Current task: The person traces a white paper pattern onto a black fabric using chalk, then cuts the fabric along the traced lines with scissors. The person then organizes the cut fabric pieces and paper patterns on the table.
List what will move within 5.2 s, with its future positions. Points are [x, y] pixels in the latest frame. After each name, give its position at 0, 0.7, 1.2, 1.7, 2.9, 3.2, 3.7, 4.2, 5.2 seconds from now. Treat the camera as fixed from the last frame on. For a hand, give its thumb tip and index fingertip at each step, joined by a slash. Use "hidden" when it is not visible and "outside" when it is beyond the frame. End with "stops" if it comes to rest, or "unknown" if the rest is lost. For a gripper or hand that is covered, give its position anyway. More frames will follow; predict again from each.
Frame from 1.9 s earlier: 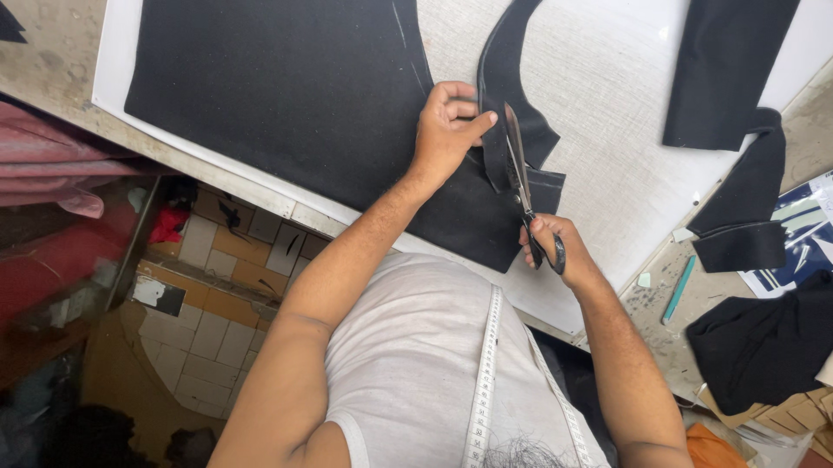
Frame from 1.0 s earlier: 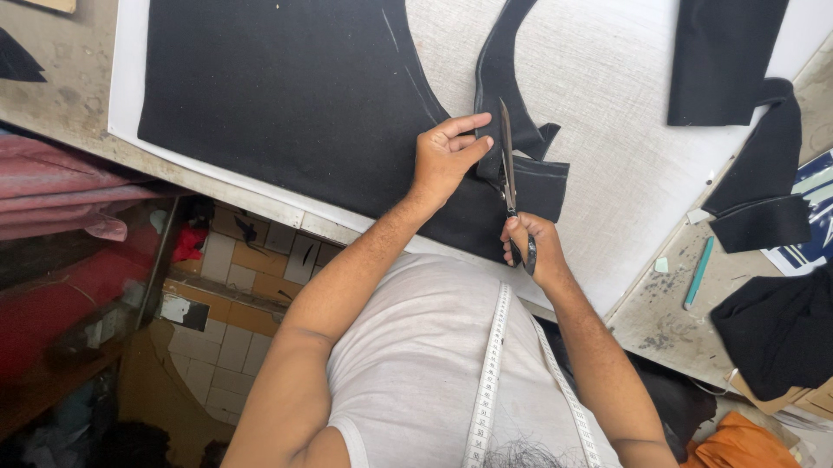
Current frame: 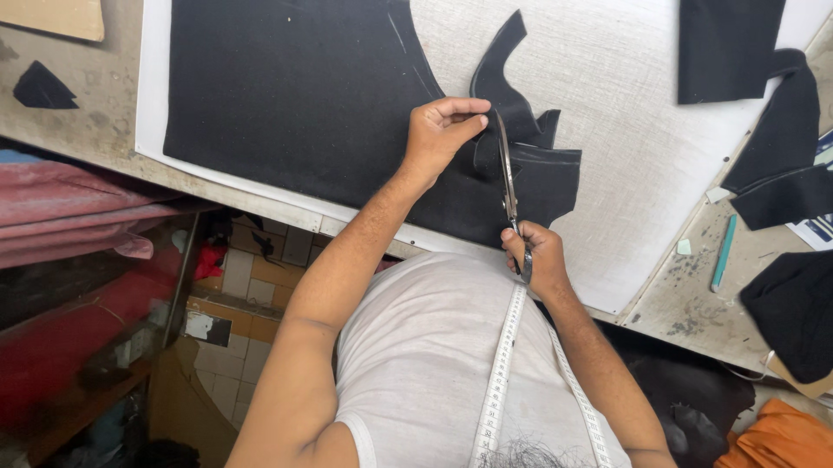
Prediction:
long curved black fabric strip: [492, 101] [479, 104] [482, 110] [474, 111] [488, 104] [493, 112] [478, 106] [478, 96] [506, 114]
left hand: [485, 119]/[488, 103] [478, 135]/[479, 111] [482, 142]/[478, 113] [466, 99]/[468, 79] [494, 140]/[493, 83] [500, 159]/[498, 88] [487, 134]/[486, 86] [482, 112]/[478, 71] [505, 147]/[509, 97]
right hand: [503, 230]/[508, 249] [495, 236]/[501, 253] [490, 236]/[497, 255] [493, 241]/[508, 258] [490, 239]/[496, 249] [490, 236]/[496, 245] [485, 234]/[499, 248] [483, 237]/[496, 244] [487, 230]/[493, 243]

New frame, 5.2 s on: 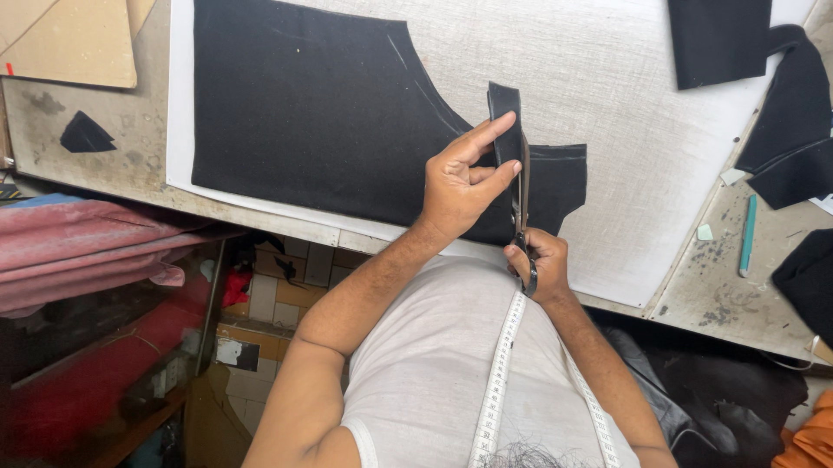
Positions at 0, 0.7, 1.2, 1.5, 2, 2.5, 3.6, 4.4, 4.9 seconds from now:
black-handled tailor's scissors: [521, 218] [515, 211] [614, 114] [642, 58] [607, 45] stops
long curved black fabric strip: [506, 137] [505, 138] [371, 71] [351, 42] [330, 72] [238, 62] [224, 23] stops
twisted black fabric offcut: hidden hidden [480, 131] [480, 131] [486, 42] outside stops
left hand: [512, 165]/[510, 118] [514, 167]/[507, 118] [349, 48]/[330, 3] [312, 13]/outside [268, 31]/outside [189, 19]/outside outside outside outside
right hand: [505, 246]/[514, 257] [500, 236]/[505, 249] [591, 154]/[608, 175] [621, 125]/[643, 100] [499, 39]/[500, 12] [324, 87]/[324, 78] outside outside outside

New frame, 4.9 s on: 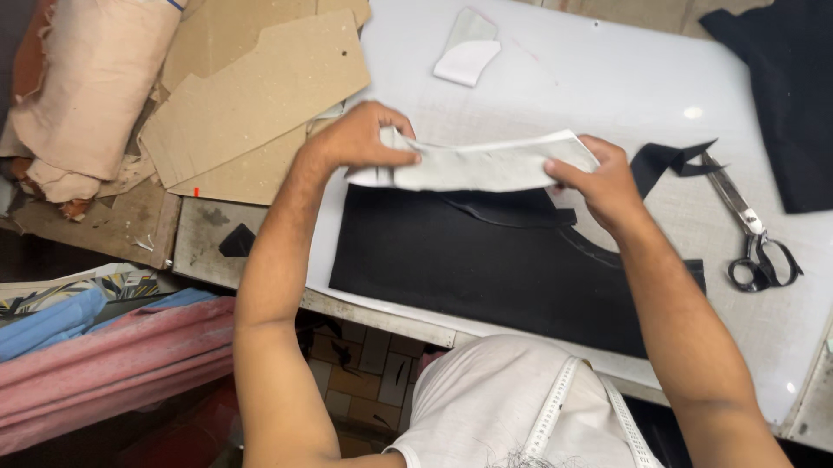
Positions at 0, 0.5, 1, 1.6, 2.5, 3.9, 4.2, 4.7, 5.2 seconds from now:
long curved white pattern piece: [475, 172] [546, 282] [516, 249] stops
long curved off-white pattern piece: [479, 165] [545, 276] [528, 277] [502, 289] [575, 252] stops
short wide white pattern piece: [466, 52] [466, 52] [466, 52] [466, 52] [421, 77] [574, 274] [595, 267] [670, 212] [649, 104]
small white fabric scrap: [325, 104] [325, 104] [325, 104] [303, 74] [349, 97] stops
black fabric sleeve panel: [787, 91] [787, 91] [787, 91] [787, 91] [787, 91] outside outside stops
left hand: [410, 169]/[409, 157] [463, 264]/[469, 240] [306, 111]/[316, 84] [315, 84]/[316, 80] [414, 99]/[406, 93] [631, 289]/[618, 275] [667, 294]/[658, 279] [633, 297]/[613, 269] [208, 394]/[144, 436]
right hand: [550, 171]/[551, 160] [608, 279]/[615, 269] [635, 277]/[640, 264] [610, 294]/[613, 280] [607, 338]/[610, 322] outside outside [735, 268]/[721, 241] [690, 165]/[717, 110]

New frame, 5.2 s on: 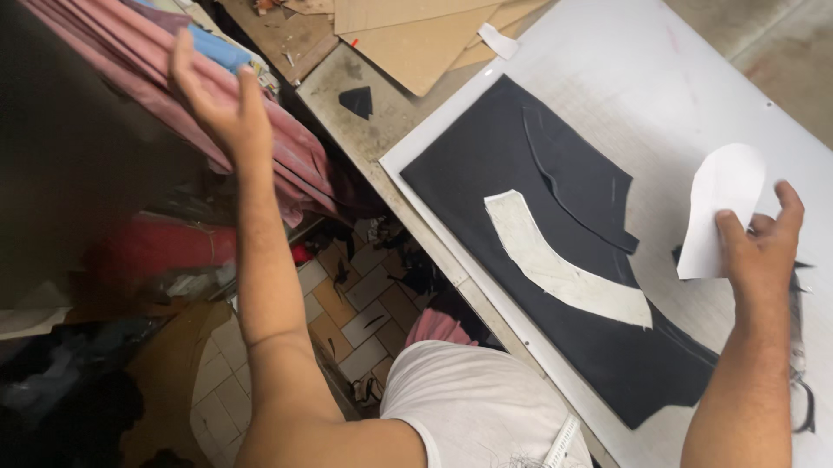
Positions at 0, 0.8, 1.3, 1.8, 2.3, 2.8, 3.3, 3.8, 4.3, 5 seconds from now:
long curved off-white pattern piece: [557, 276] [557, 276] [557, 276] [557, 276] [604, 287] [558, 272] [592, 335] stops
short wide white pattern piece: [720, 208] [686, 236] stops
left hand: [241, 77]/[185, 47] outside unknown
right hand: [721, 226]/[778, 196] [673, 163]/[698, 139] [692, 181]/[716, 157] [808, 354]/outside [802, 452]/[829, 448] [690, 464]/[700, 461] outside outside outside outside

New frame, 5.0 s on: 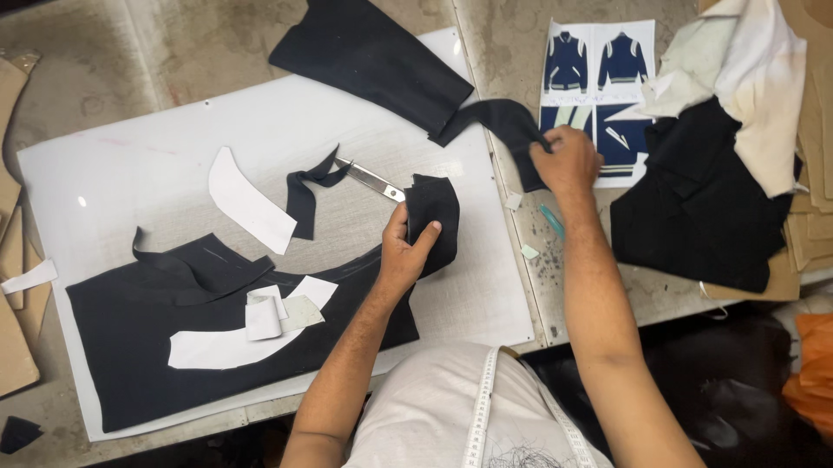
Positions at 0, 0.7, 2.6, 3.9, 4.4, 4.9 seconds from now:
long curved off-white pattern piece: [276, 313] [276, 313] [276, 313] [276, 313] [286, 279] [214, 310]
black fabric sleeve panel: [368, 58] [327, 79] [411, 82] [411, 82] hidden hidden
rectangular black fabric piece: [433, 221] [400, 243] [400, 243] hidden hidden hidden
wide curved black fabric piece: [510, 127] [469, 175] [469, 175] hidden [387, 182] hidden
pile of black fabric: [696, 202] [696, 202] [773, 195] hidden hidden hidden
left hand: [439, 225]/[435, 202] [334, 77]/[329, 57] [404, 207]/[414, 195] [241, 280]/[237, 271] [240, 306]/[226, 293] [90, 368]/[65, 363]
right hand: [534, 151]/[549, 140] [482, 281]/[481, 265] [758, 148]/[791, 130] unknown

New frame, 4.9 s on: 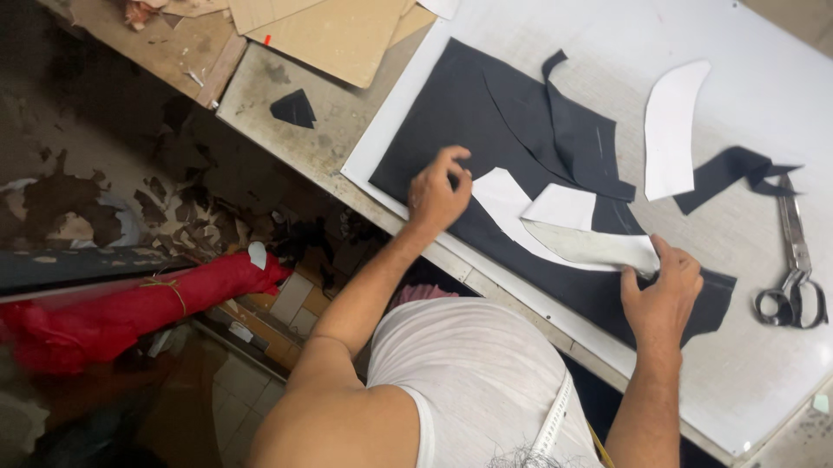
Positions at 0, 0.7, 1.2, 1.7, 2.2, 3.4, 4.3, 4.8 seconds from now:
long curved off-white pattern piece: [579, 237] [481, 153] stops
stack of brown cardboard patterns: [325, 29] outside outside outside outside outside outside outside
large curved white fabric remnant: hidden outside outside outside outside outside [499, 10] [499, 10]
left hand: [467, 169]/[463, 146] outside outside outside outside outside outside outside
right hand: [626, 273]/[649, 247] [398, 80]/[405, 58] outside outside outside [494, 29]/[498, 15] outside outside

